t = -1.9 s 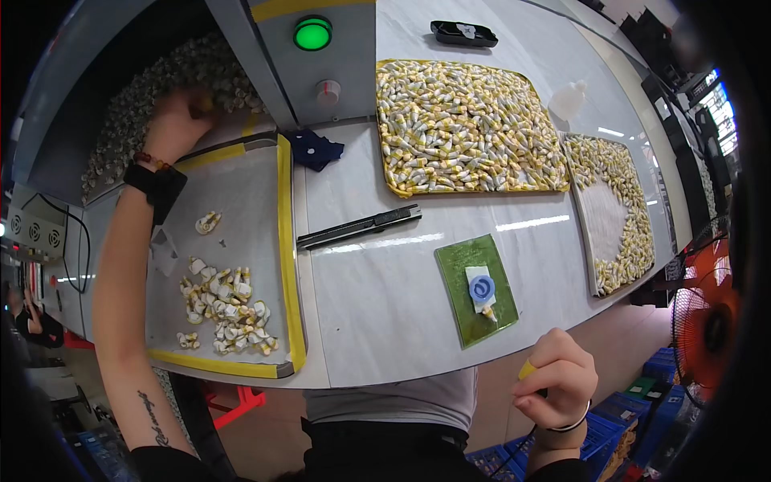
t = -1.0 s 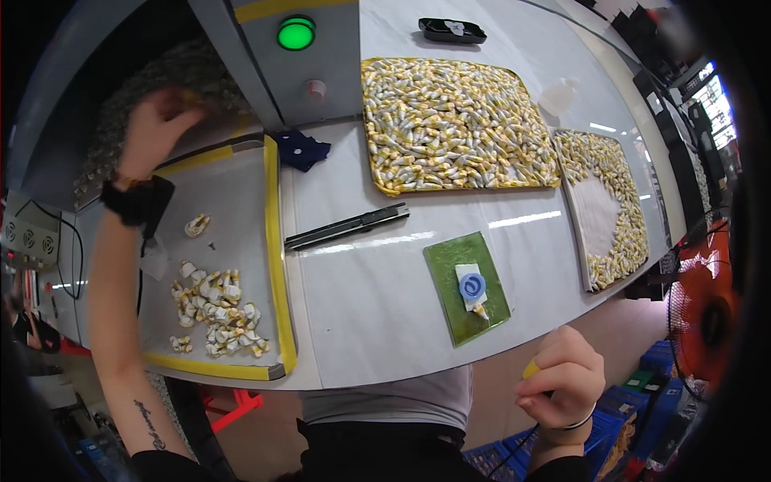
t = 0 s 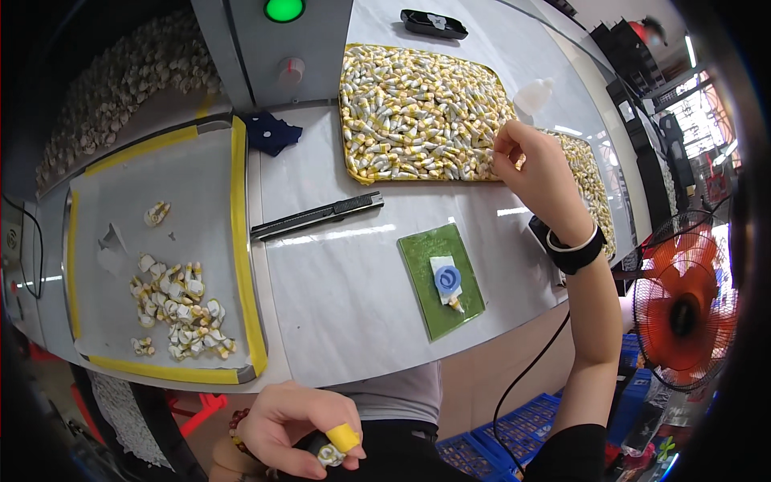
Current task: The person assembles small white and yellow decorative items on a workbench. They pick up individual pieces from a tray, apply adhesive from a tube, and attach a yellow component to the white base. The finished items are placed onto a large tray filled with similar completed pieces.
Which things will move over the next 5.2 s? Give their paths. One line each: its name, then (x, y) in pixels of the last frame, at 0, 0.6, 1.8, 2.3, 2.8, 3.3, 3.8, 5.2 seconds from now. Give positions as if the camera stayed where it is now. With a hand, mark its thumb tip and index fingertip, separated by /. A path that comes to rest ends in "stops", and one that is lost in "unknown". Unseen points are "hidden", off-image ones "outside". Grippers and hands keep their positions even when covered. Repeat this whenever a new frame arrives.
white and yellow figurine torso: (330, 455) (344, 427) (389, 409) (391, 408) (403, 398) (401, 409) (390, 428) (367, 431)
small white and yellow figurine limb: hidden hidden (418, 398) (420, 399) (422, 400) (419, 416) (411, 438) (390, 446)
left hand: (327, 476)/(350, 451) (327, 450)/(365, 416) (376, 404)/(397, 408) (375, 397)/(399, 404) (399, 416)/(406, 385) (408, 424)/(399, 389) (401, 448)/(397, 407) (374, 454)/(381, 408)
right hand: (501, 155)/(502, 150) (480, 284)/(475, 272) (436, 381)/(437, 392) (415, 393)/(411, 382) (433, 389)/(424, 374) (445, 417)/(435, 409) (572, 183)/(569, 166) (481, 283)/(475, 269)

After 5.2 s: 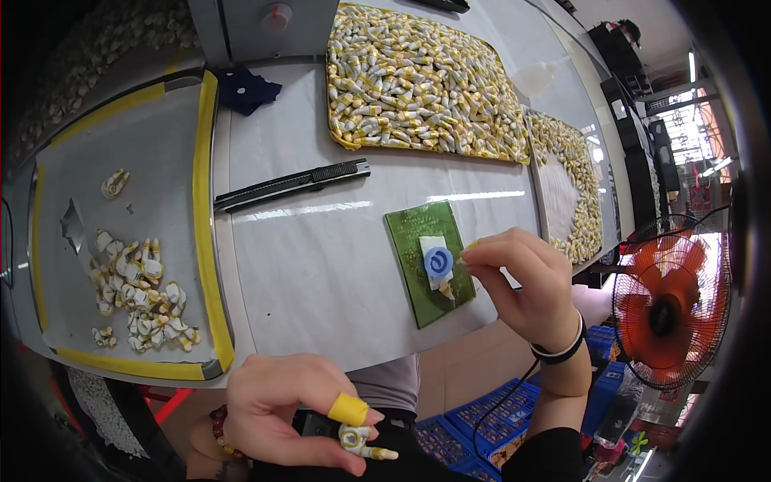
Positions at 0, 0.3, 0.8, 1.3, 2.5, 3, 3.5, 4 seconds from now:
white and yellow figurine torso: (353, 439) (349, 440) (373, 433) (387, 434) (375, 417) (383, 432) (381, 434) (194, 385)
small white and yellow figurine limb: (381, 454) (375, 456) (399, 445) (411, 442) (382, 435) (393, 452) (395, 454) (218, 402)
small white and yellow figurine limb: (461, 261) (452, 270) (455, 343) (404, 423) (396, 431) (397, 445) (400, 447) hidden
left hand: (363, 462)/(369, 414) (359, 476)/(362, 414) (382, 448)/(383, 409) (393, 446)/(385, 418) (384, 435)/(373, 396) (383, 448)/(382, 415) (381, 442)/(380, 416) (217, 414)/(181, 373)
right hand: (475, 269)/(471, 253) (471, 280)/(465, 269) (467, 341)/(469, 331) (408, 418)/(425, 418) (405, 420)/(414, 409) (395, 438)/(396, 429) (402, 430)/(398, 433) (413, 449)/(430, 432)

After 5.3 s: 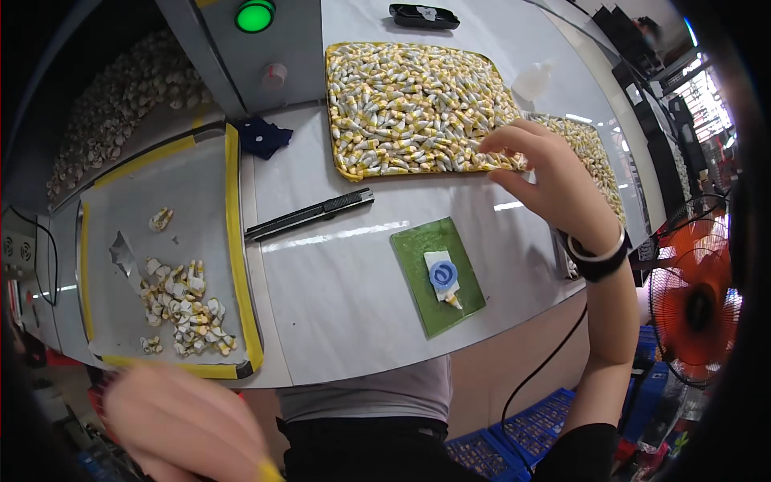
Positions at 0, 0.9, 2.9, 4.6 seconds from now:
white and yellow figurine torso: hidden (346, 431) (397, 398) (364, 413)
small white and yellow figurine limb: hidden (460, 264) hidden (384, 428)
left hand: outside (323, 456)/(369, 422) (379, 392)/(409, 394) (372, 439)/(368, 390)
right hand: (498, 174)/(496, 153) (485, 274)/(470, 258) (411, 376)/(410, 391) (566, 162)/(571, 158)

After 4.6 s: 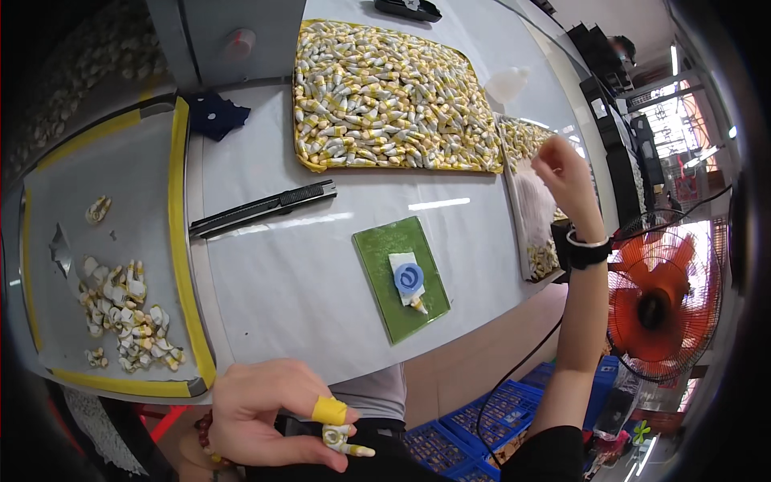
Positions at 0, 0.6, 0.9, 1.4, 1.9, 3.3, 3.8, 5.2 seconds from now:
white and yellow figurine torso: (335, 436) (329, 441) (327, 440) (367, 433) (373, 444) (357, 430) (357, 436) (375, 428)
small white and yellow figurine limb: (359, 451) (354, 458) (353, 455) (392, 443) (395, 451) (347, 436) (344, 442) (364, 432)
small white and yellow figurine limb: hidden (423, 281) (411, 298) (397, 416) (385, 433) (371, 438) (368, 445) (388, 442)
left hand: (348, 462)/(336, 412) (340, 466)/(342, 416) (340, 463)/(337, 412) (375, 451)/(366, 413) (377, 451)/(367, 430) (361, 443)/(360, 420) (360, 448)/(353, 421) (373, 449)/(362, 420)
right hand: (531, 163)/(536, 160) (447, 296)/(437, 282) (442, 305)/(429, 292) (400, 404)/(414, 405) (388, 428)/(405, 426) (394, 441)/(401, 433) (372, 433)/(375, 435) (402, 443)/(390, 429)

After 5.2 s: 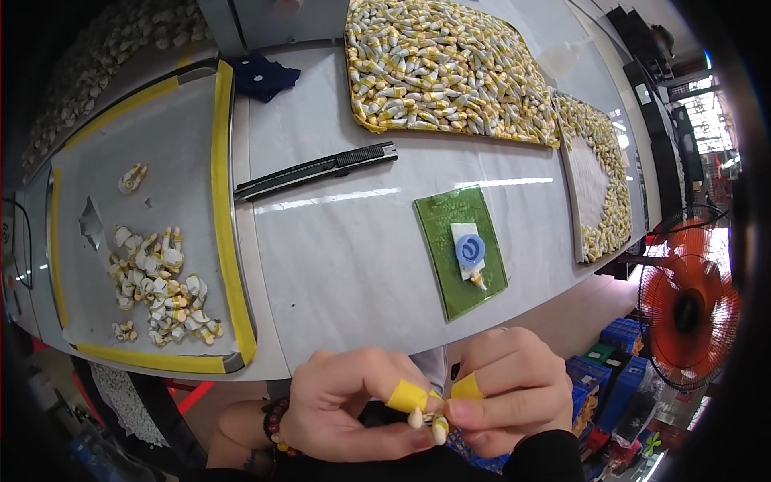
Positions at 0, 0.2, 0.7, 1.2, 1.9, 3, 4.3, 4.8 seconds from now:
left hand: (421, 436)/(416, 405) (422, 438)/(417, 406) (425, 441)/(421, 407) (425, 437)/(419, 407) (427, 434)/(418, 406) (421, 449)/(424, 418) (428, 436)/(421, 397) (148, 327)/(117, 277)
right hand: (453, 432)/(444, 415) (449, 422)/(444, 416) (468, 423)/(458, 415) (452, 420)/(449, 420) (456, 421)/(460, 427) (458, 446)/(454, 431) (468, 418)/(458, 415) (535, 362)/(527, 351)

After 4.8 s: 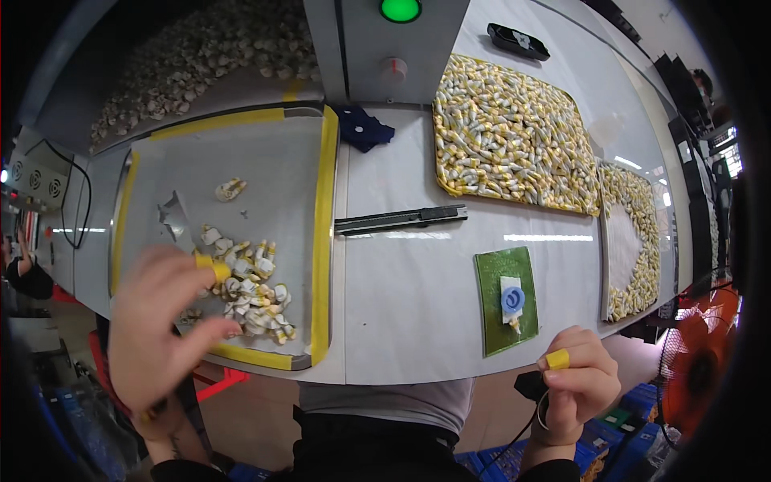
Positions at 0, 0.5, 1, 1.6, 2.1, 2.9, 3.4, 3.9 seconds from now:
white and yellow figurine torso: hidden hidden hidden (414, 403) (421, 395) (457, 405) (461, 412) (462, 414)
small white and yellow figurine limb: hidden hidden hidden hidden (518, 316) (474, 399) (469, 404) (473, 418)
left hand: (231, 318)/(216, 271) (266, 81)/(267, 48) (202, 229)/(230, 202) (420, 421)/(433, 387) (407, 406)/(430, 372) (445, 394)/(477, 399) (451, 411)/(472, 410) (449, 422)/(470, 401)
right hand: (549, 390)/(545, 384) (568, 374)/(564, 369) (569, 201)/(574, 191) (557, 305)/(549, 293) (537, 331)/(533, 306) (495, 413)/(487, 396) (482, 421)/(477, 405) (491, 424)/(482, 420)

